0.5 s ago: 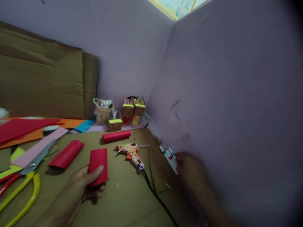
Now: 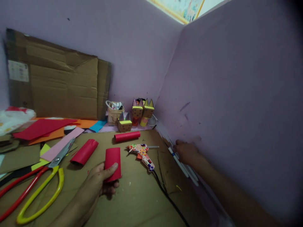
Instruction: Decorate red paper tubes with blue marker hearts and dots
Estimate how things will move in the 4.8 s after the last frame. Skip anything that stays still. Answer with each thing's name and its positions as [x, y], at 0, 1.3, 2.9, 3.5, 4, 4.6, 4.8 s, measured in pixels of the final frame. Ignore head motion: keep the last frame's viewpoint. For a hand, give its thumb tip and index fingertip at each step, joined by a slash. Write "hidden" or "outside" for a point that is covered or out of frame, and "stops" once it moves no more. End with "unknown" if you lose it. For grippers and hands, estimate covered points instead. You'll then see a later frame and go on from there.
white marker with blue band: hidden hidden [199, 184] [201, 184] [203, 187] [205, 193] [226, 200]
white marker cap: hidden hidden hidden hidden hidden [193, 179] [209, 178]

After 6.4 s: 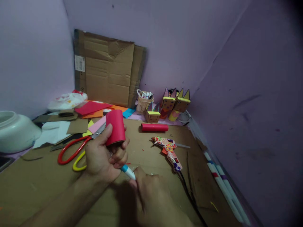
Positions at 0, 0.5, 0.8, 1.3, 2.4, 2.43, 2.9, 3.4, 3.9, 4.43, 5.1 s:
flattened red paper tube: [116, 128] [108, 120] [114, 122] [127, 133] [117, 129] [117, 129] [123, 133] [143, 160] [137, 154] [135, 150] [138, 156]
white marker with blue band: [133, 175] [185, 138] [183, 134] [165, 137] [193, 156] [202, 150] [209, 155] [162, 146] [167, 148] [153, 149] [159, 147]
white marker cap: [112, 151] [107, 145] [113, 146] [124, 155] hidden hidden [191, 159] stops
left hand: [106, 125]/[119, 128] [111, 121]/[113, 124] [115, 123]/[115, 123] [129, 131]/[130, 138] [122, 130]/[123, 130] [122, 131]/[123, 130] [129, 135]/[126, 136] [153, 163]/[147, 166] [146, 155]/[140, 161] [143, 150]/[138, 157] [147, 159]/[143, 160]
right hand: [129, 187]/[132, 192] [188, 142]/[182, 149] [189, 145]/[181, 151] [168, 148]/[160, 151] [178, 162]/[177, 161] [185, 159]/[186, 159] [192, 160]/[198, 160] [142, 154]/[156, 151] [161, 142]/[162, 151] [161, 145]/[159, 143] [153, 148]/[161, 141]

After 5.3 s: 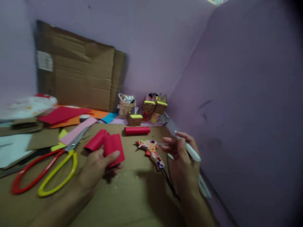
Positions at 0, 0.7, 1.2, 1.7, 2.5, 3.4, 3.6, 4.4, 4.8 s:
flattened red paper tube: [114, 149] [110, 147] [111, 148] [114, 150] [122, 157] [125, 160] stops
white marker with blue band: [187, 147] [209, 174] [186, 150] [190, 140] [141, 156] [145, 155] [146, 156] [146, 160] [146, 163]
blue paper heart: hidden hidden hidden hidden [125, 156] [125, 159] [128, 160] [126, 163] [125, 161]
left hand: [122, 152]/[116, 157] [118, 156]/[113, 155] [121, 157]/[114, 157] [124, 154]/[116, 159] [126, 160]/[127, 154] [131, 160]/[130, 156] [133, 164]/[130, 159] [132, 164]/[126, 166] [130, 160]/[126, 162]
right hand: [179, 137]/[176, 136] [204, 180]/[199, 177] [190, 162]/[182, 153] [191, 147]/[186, 144] [124, 155]/[135, 153] [130, 157]/[137, 151] [128, 162]/[140, 157] [130, 159]/[142, 158] [130, 162]/[142, 160]

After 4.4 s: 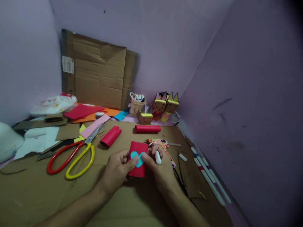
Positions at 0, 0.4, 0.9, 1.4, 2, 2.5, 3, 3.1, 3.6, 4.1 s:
white marker with blue band: [158, 157] [157, 160] [163, 160] [155, 154] [154, 156] [167, 149] [155, 155] [155, 154] [165, 149] [168, 153]
left hand: [145, 159]/[138, 161] [143, 155]/[138, 157] [145, 161]/[140, 158] [145, 161]/[140, 159] [142, 159]/[140, 161] [139, 165]/[146, 159] [144, 161]/[139, 163] [143, 160]/[140, 162] [141, 156]/[137, 162] [144, 158]/[139, 163]
right hand: [142, 155]/[153, 155] [142, 157]/[154, 157] [145, 156]/[158, 158] [143, 158]/[155, 154] [140, 161]/[154, 155] [145, 164]/[158, 162] [141, 161]/[154, 155] [141, 160]/[154, 155] [149, 156]/[162, 149] [168, 150]/[158, 144]

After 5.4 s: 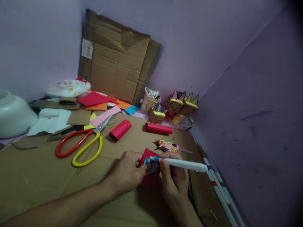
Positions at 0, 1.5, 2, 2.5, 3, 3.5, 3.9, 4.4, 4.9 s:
left hand: [159, 167]/[150, 172] [156, 167]/[149, 170] [157, 165]/[148, 168] [154, 166]/[150, 166] [155, 165]/[150, 166] stops

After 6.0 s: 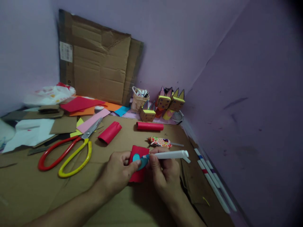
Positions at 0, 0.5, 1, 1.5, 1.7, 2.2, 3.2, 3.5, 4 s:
flattened red paper tube: [138, 164] [138, 164] [137, 163] [140, 169] [141, 170] [143, 169] [137, 164] stops
white marker with blue band: [167, 155] [169, 153] [171, 153] [160, 159] [161, 159] [164, 160] [165, 172] [166, 169] [162, 170]
blue paper heart: [140, 161] [139, 161] [138, 160] [141, 165] [141, 167] [143, 167] [139, 164] stops
left hand: [144, 162]/[140, 166] [145, 161]/[138, 168] [144, 160]/[138, 166] [146, 166]/[140, 171] [145, 169]/[139, 175] [144, 167]/[138, 174] [139, 165]/[134, 173] stops
right hand: [152, 156]/[150, 156] [154, 154]/[152, 156] [156, 153]/[154, 155] [141, 163]/[148, 150] [143, 164]/[149, 153] [146, 162]/[152, 154] [147, 168]/[141, 162] [148, 167]/[143, 163] [145, 168]/[140, 165]

